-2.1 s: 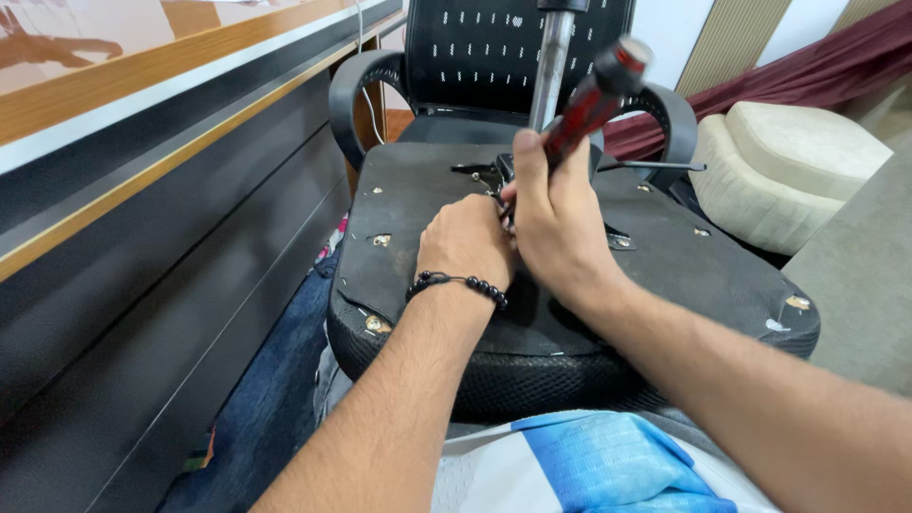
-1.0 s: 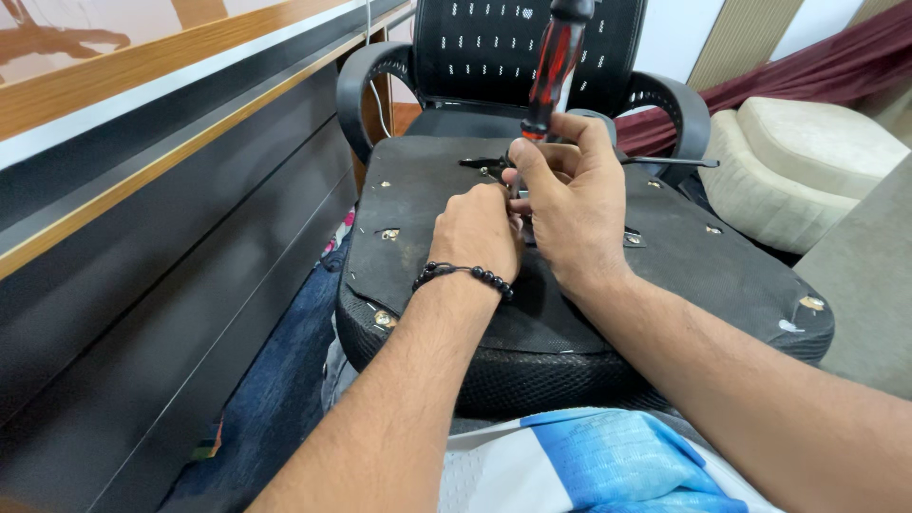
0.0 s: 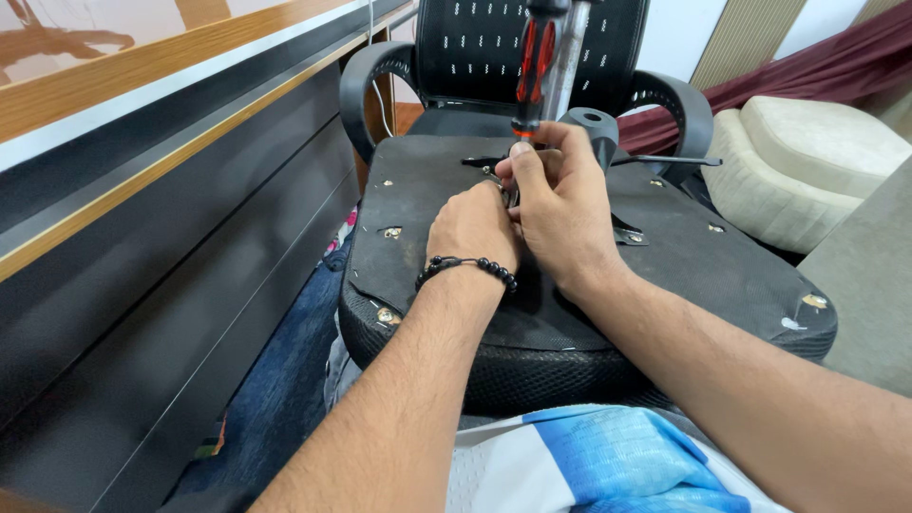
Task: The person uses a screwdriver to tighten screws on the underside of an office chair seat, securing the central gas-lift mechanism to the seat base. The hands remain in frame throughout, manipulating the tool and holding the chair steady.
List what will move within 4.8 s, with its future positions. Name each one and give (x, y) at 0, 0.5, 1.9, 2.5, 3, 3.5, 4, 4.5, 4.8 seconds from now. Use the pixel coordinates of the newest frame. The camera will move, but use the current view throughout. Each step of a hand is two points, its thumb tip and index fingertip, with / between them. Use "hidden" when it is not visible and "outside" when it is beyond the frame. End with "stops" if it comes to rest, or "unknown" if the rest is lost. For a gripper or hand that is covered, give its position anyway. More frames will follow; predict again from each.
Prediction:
red and black screwdriver: (529, 100) (540, 97) (549, 107) (523, 102) (535, 101) (514, 102) (547, 107) (537, 106) (534, 104)
right hand: (519, 147)/(523, 139) (530, 137)/(515, 142) (513, 154)/(539, 126) (512, 158)/(535, 112) (512, 148)/(533, 109) (507, 158)/(520, 112) (511, 154)/(532, 110) (507, 152)/(541, 136) (513, 153)/(541, 119)

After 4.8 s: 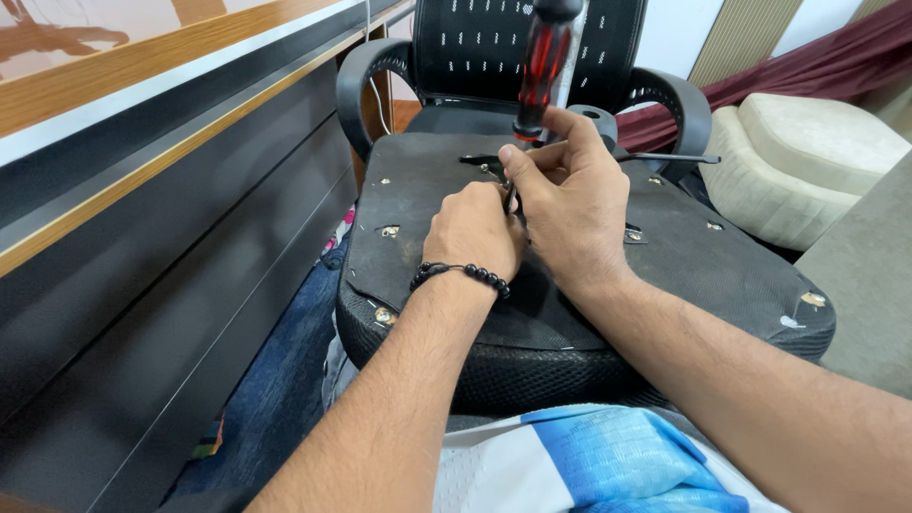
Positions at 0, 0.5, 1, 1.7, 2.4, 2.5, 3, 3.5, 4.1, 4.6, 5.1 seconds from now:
red and black screwdriver: (533, 104) (523, 107) (536, 100) (538, 105) (531, 98) (533, 97) (537, 100) (505, 103) (515, 102) stops
right hand: (512, 153)/(540, 119) (501, 154)/(523, 116) (520, 149)/(544, 115) (504, 145)/(519, 118) (520, 144)/(546, 114) (522, 146)/(543, 113) (520, 144)/(532, 105) (503, 155)/(500, 159) (501, 157)/(525, 152) (500, 156)/(517, 155) (511, 150)/(513, 144)

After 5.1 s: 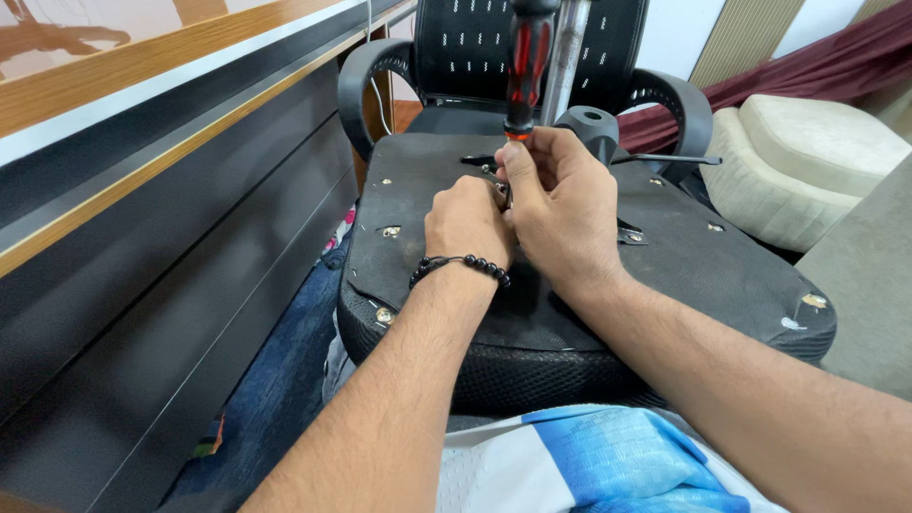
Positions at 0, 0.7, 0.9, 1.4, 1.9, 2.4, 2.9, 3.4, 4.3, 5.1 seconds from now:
red and black screwdriver: (522, 100) (527, 102) (525, 107) (561, 107) (571, 109) (635, 119) (740, 173) (727, 178) (752, 198) (754, 198)
left hand: (511, 209)/(504, 211) (510, 218)/(499, 211) (511, 212)/(514, 195) (535, 209)/(522, 214) (528, 221)/(525, 223) (557, 229)/(560, 219) (568, 228)/(569, 224) (564, 237)/(569, 231) (555, 230)/(556, 217) (598, 254)/(602, 247)
right hand: (512, 149)/(514, 143) (511, 151)/(532, 124) (521, 154)/(531, 113) (548, 143)/(569, 101) (548, 148)/(573, 110) (599, 155)/(632, 124) (683, 185)/(709, 172) (662, 195)/(693, 170) (767, 165)/(739, 181) (757, 172)/(738, 184)

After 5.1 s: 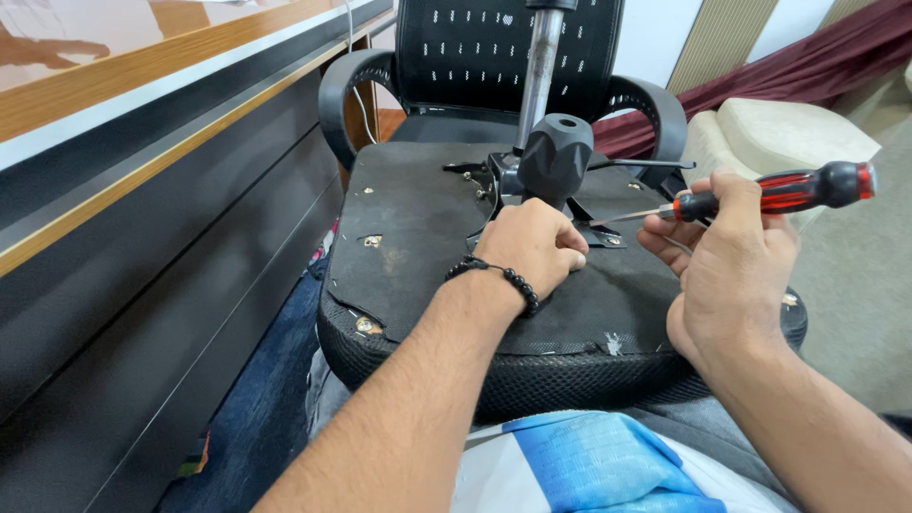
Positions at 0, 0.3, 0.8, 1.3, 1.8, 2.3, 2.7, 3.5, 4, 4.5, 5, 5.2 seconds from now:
red and black screwdriver: (724, 202) (714, 199) (757, 208) (740, 250) (744, 246) (732, 288) (751, 240) (749, 214) (747, 239) (744, 243) (727, 243) (729, 243)
left hand: (578, 259)/(582, 252) (593, 258)/(578, 254) (581, 253)/(589, 239) (591, 254)/(589, 242) (591, 256)/(604, 250) (593, 257)/(593, 248) (586, 256)/(591, 248) (590, 251)/(588, 250) (589, 255)/(591, 250) (592, 257)/(598, 249) (594, 248)/(598, 248) (597, 247)/(598, 244)
right hand: (725, 177)/(708, 188) (709, 176)/(692, 186) (731, 181)/(703, 197) (720, 247)/(710, 239) (721, 247)/(717, 241) (704, 318)/(701, 274) (745, 226)/(727, 241) (818, 195)/(808, 177) (818, 196)/(815, 201) (770, 229)/(776, 215) (755, 269)/(758, 204) (763, 265)/(773, 196)

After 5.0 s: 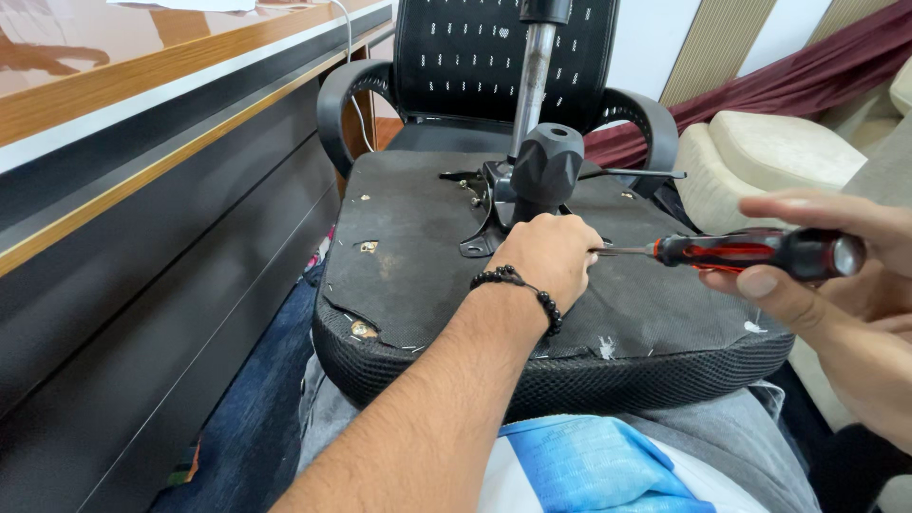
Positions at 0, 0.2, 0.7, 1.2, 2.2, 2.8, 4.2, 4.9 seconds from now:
red and black screwdriver: (724, 251) (726, 250) (732, 247) (741, 250) (740, 241) (739, 236) (727, 232) (727, 232)
left hand: (593, 254)/(596, 254) (596, 253)/(597, 250) (595, 254)/(596, 247) (593, 255)/(587, 233) (587, 261)/(603, 253) (600, 259)/(595, 252) (593, 248)/(596, 241) (593, 250)/(598, 245)
right hand: (752, 276)/(755, 213) (760, 273)/(769, 205) (770, 263)/(787, 205) (791, 223)/(824, 190) (780, 224)/(795, 193) (778, 238)/(809, 177) (787, 247)/(808, 179) (763, 243)/(807, 182)

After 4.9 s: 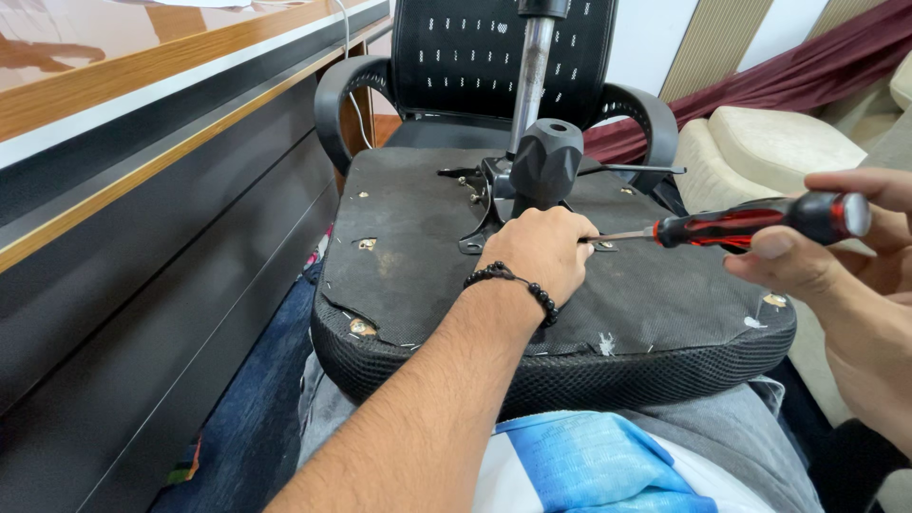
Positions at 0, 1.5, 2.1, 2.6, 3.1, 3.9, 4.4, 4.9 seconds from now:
red and black screwdriver: (724, 228) (729, 224) (732, 230) (731, 242) (733, 237) (739, 239) (732, 266) (721, 243)
right hand: (761, 238)/(804, 177) (769, 224)/(807, 174) (766, 228)/(802, 141) (749, 246)/(768, 204) (758, 240)/(780, 202) (776, 231)/(788, 190) (732, 261)/(775, 219) (748, 248)/(776, 191)

